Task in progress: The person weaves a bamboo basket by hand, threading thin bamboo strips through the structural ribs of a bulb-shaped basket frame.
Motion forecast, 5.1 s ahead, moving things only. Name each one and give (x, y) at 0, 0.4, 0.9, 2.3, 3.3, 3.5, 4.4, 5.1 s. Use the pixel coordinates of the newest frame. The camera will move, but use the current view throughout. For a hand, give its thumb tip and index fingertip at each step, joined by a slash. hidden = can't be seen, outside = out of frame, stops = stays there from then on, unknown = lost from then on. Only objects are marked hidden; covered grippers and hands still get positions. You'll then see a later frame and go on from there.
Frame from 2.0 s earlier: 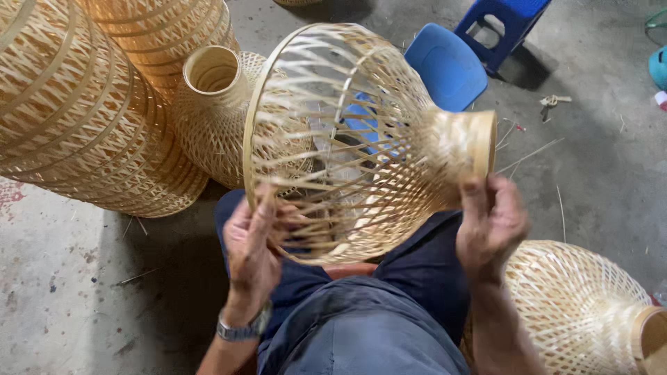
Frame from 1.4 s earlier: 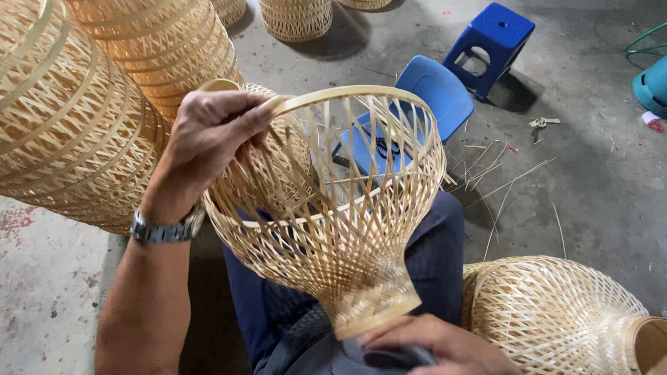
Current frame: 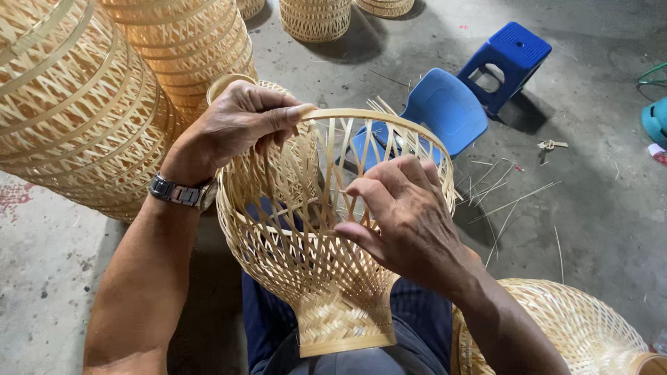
bulb-shaped woven bamboo basket: (333, 224) (332, 228) (332, 229) (332, 229) (330, 223) (326, 219) (320, 226) (285, 208)
left hand: (298, 111)/(304, 125) (301, 113)/(306, 126) (300, 114)/(306, 126) (297, 120)/(307, 124) (290, 109)/(299, 120) (272, 105)/(281, 112) (231, 109)/(246, 112) (147, 114)/(163, 105)
right hand: (339, 235)/(354, 194) (337, 239)/(353, 204) (338, 239)/(353, 204) (368, 232)/(383, 207) (389, 212)/(407, 184) (409, 223)/(426, 196) (369, 229)/(385, 203) (400, 221)/(419, 193)

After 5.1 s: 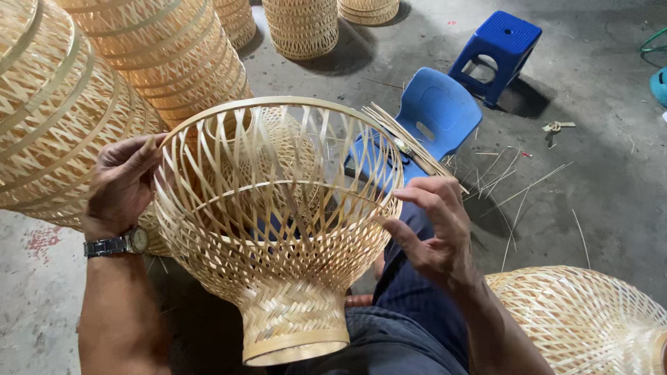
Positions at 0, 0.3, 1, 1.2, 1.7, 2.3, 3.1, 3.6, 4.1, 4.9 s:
bulb-shaped woven bamboo basket: (283, 219) (284, 222) (283, 220) (285, 222) (285, 226) (289, 217) (264, 206) (292, 190) (288, 197) (288, 199)
left hand: (145, 146)/(160, 136) (150, 146)/(167, 138) (153, 146)/(168, 136) (154, 146)/(173, 139) (161, 145)/(179, 140) (165, 144)/(181, 141) (109, 191)/(114, 179) (183, 200)/(127, 144) (248, 197)/(230, 144) (248, 200)/(225, 140)
right hand: (386, 219)/(401, 190) (353, 216)/(363, 192) (341, 223)/(346, 214) (339, 227)/(348, 198) (321, 221)/(339, 190) (293, 227)/(304, 186) (335, 309)/(347, 266) (350, 279)/(346, 256) (357, 289)/(340, 271) (349, 296)/(336, 279)

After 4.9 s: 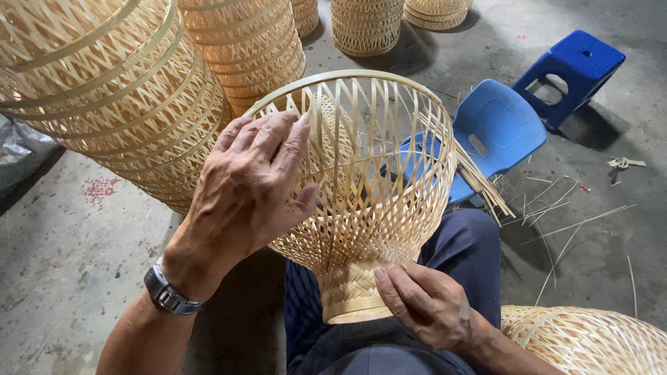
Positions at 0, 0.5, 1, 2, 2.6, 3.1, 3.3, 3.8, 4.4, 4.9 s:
bulb-shaped woven bamboo basket: (346, 187) (346, 188) (344, 189) (336, 195) (337, 197) (336, 195) (337, 194) (333, 197) (345, 155) (372, 107)
left hand: (311, 182)/(302, 120) (296, 182)/(304, 115) (292, 178)/(299, 124) (333, 180)/(333, 116) (321, 183)/(336, 110) (318, 171)/(331, 118) (318, 167)/(330, 119) (316, 169)/(324, 104) (229, 103)/(232, 95) (233, 146)/(238, 142)
right hand: (387, 293)/(379, 275) (386, 293)/(375, 277) (388, 297)/(374, 277) (375, 294)/(366, 288) (373, 299)/(365, 292) (369, 298)/(364, 292) (366, 300)/(366, 292) (372, 294)/(363, 286) (380, 299)/(396, 256) (460, 208)/(443, 176)

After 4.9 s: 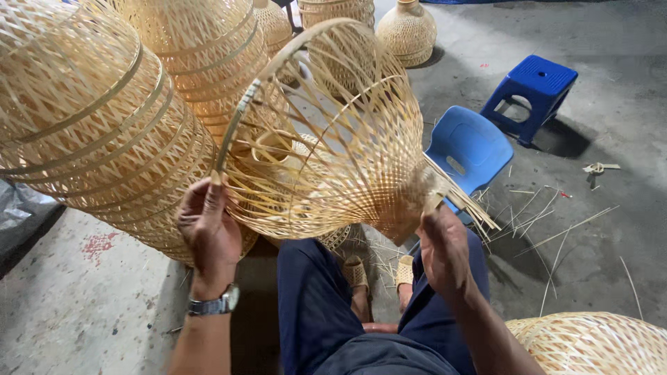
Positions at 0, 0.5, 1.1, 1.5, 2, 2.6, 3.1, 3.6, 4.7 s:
bulb-shaped woven bamboo basket: (336, 141) (369, 138) (366, 150) (354, 179) (362, 209) (355, 211) (353, 212) (351, 208) (364, 211)
left hand: (215, 189)/(219, 185) (249, 187)/(270, 169) (299, 223)/(313, 215) (247, 209)/(313, 188) (284, 232)/(326, 220) (285, 238)/(328, 211) (282, 241)/(329, 211) (278, 237)/(321, 211) (287, 226)/(317, 203)
right hand: (426, 221)/(410, 195) (445, 197)/(436, 188) (448, 158)/(442, 157) (445, 150)/(438, 149) (442, 169)/(439, 168) (442, 170)/(439, 170) (437, 173)/(436, 172) (435, 170)/(433, 172) (420, 153)/(419, 162)

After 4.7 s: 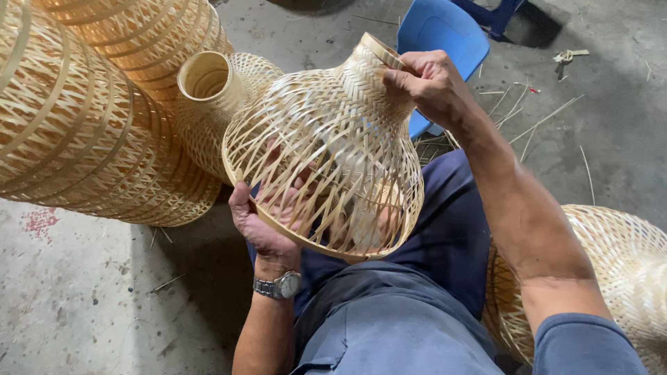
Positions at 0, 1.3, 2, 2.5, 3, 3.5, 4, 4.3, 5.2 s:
bulb-shaped woven bamboo basket: (328, 154) (301, 110) (312, 136) (311, 141) (305, 113) (309, 99) (317, 88) (319, 86) (320, 106)
left hand: (240, 185)/(272, 151) (263, 202)/(284, 185) (264, 201)/(317, 159) (259, 198)/(312, 159) (206, 184)/(263, 152) (256, 179)/(274, 167) (209, 162)/(241, 141) (240, 166)/(253, 158) (226, 172)/(239, 156)
right hand: (387, 73)/(388, 85) (399, 67)/(393, 72) (396, 74)/(389, 82) (391, 74)/(381, 82) (411, 79)/(402, 80) (408, 103)/(404, 91) (410, 96)/(408, 99) (408, 98)/(401, 101) (407, 116)/(403, 103)

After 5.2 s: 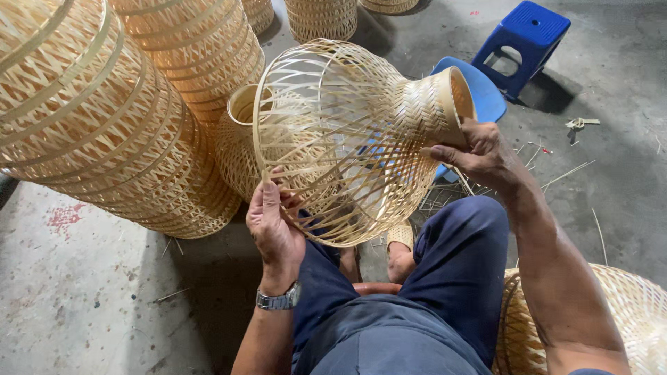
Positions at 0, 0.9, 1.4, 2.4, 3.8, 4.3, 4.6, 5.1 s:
bulb-shaped woven bamboo basket: (356, 138) (366, 131) (362, 124) (358, 132) (372, 175) (370, 181) (366, 168) (367, 134)
left hand: (266, 185)/(279, 172) (344, 220)/(331, 204) (342, 217)/(327, 195) (314, 214)/(304, 201) (291, 220)/(326, 191) (293, 225)/(329, 196) (262, 210)/(294, 191) (291, 202)/(295, 196)
right hand: (433, 155)/(429, 143) (427, 138)/(435, 127) (422, 141)/(431, 133) (423, 146)/(432, 139) (432, 141)/(433, 130) (433, 145)/(436, 138) (441, 165)/(442, 155) (435, 152)/(428, 153)

